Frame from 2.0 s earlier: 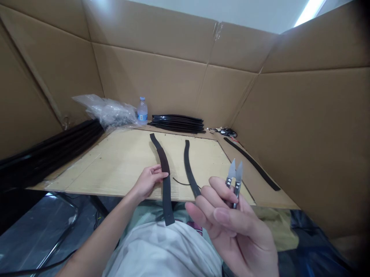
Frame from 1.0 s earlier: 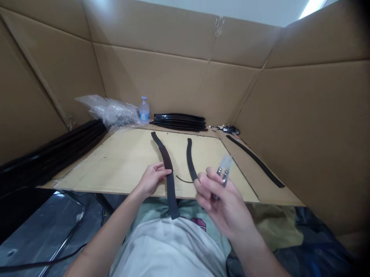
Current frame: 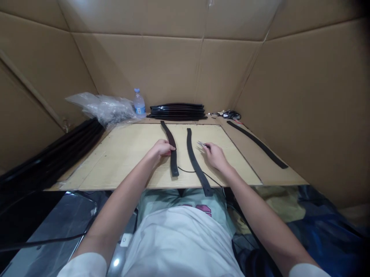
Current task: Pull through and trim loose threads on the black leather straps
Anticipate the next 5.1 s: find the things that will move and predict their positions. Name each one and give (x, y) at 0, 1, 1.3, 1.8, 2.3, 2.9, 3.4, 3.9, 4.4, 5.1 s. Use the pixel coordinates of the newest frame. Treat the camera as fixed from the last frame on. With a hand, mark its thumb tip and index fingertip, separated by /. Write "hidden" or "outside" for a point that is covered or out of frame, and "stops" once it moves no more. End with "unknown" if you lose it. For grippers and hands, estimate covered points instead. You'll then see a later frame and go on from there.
black leather strap with brown middle sleeve: (173, 145) (172, 141) (172, 140) (174, 135) (175, 137) (161, 144) (155, 158) (157, 159) stops
metal thread snips with black handles: (205, 147) (202, 146) (199, 143) (193, 132) (190, 131) (184, 138) (179, 147) (183, 159) (185, 160) (186, 163)
right hand: (204, 147)/(203, 146) (197, 143)/(201, 152) (193, 141)/(200, 150) (182, 137)/(190, 140) (178, 138)/(188, 137) (178, 145)/(183, 146) (173, 155)/(177, 156) (183, 159)/(187, 159) (186, 164)/(186, 159) (186, 165)/(186, 161)

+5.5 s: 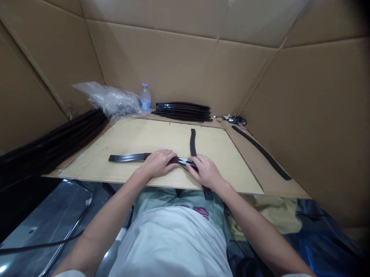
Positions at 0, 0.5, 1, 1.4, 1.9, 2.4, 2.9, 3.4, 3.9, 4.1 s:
right hand: (189, 166)/(188, 161) (189, 166)/(188, 161) (188, 167)/(187, 161) (189, 166)/(188, 161) (189, 164)/(186, 159) stops

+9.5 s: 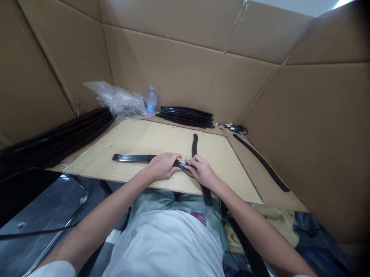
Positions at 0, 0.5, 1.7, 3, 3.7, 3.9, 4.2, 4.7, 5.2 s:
right hand: (188, 166)/(184, 162) (187, 167)/(184, 163) (186, 167)/(182, 162) (185, 166)/(181, 161) (186, 169)/(184, 162) (191, 170)/(188, 165) (193, 169)/(189, 168) (193, 169)/(189, 169) (195, 171)/(191, 169)

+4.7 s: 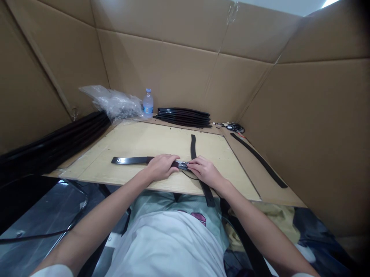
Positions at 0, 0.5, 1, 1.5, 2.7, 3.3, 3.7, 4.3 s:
black leather strap with brown middle sleeve: (163, 162) (163, 162) (163, 162) (163, 162) (165, 161) (172, 162) (173, 162) (175, 160)
metal thread snips with black handles: (187, 165) (188, 166) (188, 166) (193, 167) (216, 166) (216, 166) (216, 166) hidden
left hand: (179, 169)/(179, 159) (179, 170)/(179, 160) (179, 170)/(179, 160) (180, 170)/(180, 160) (181, 171)/(180, 161) (169, 166)/(170, 159) (170, 166)/(171, 159) (163, 165)/(163, 157)
right hand: (191, 169)/(187, 169) (193, 171)/(189, 170) (192, 171)/(188, 170) (198, 172)/(195, 171) (183, 171)/(181, 164) (190, 170)/(189, 163) (191, 170)/(189, 163) (196, 167)/(193, 160)

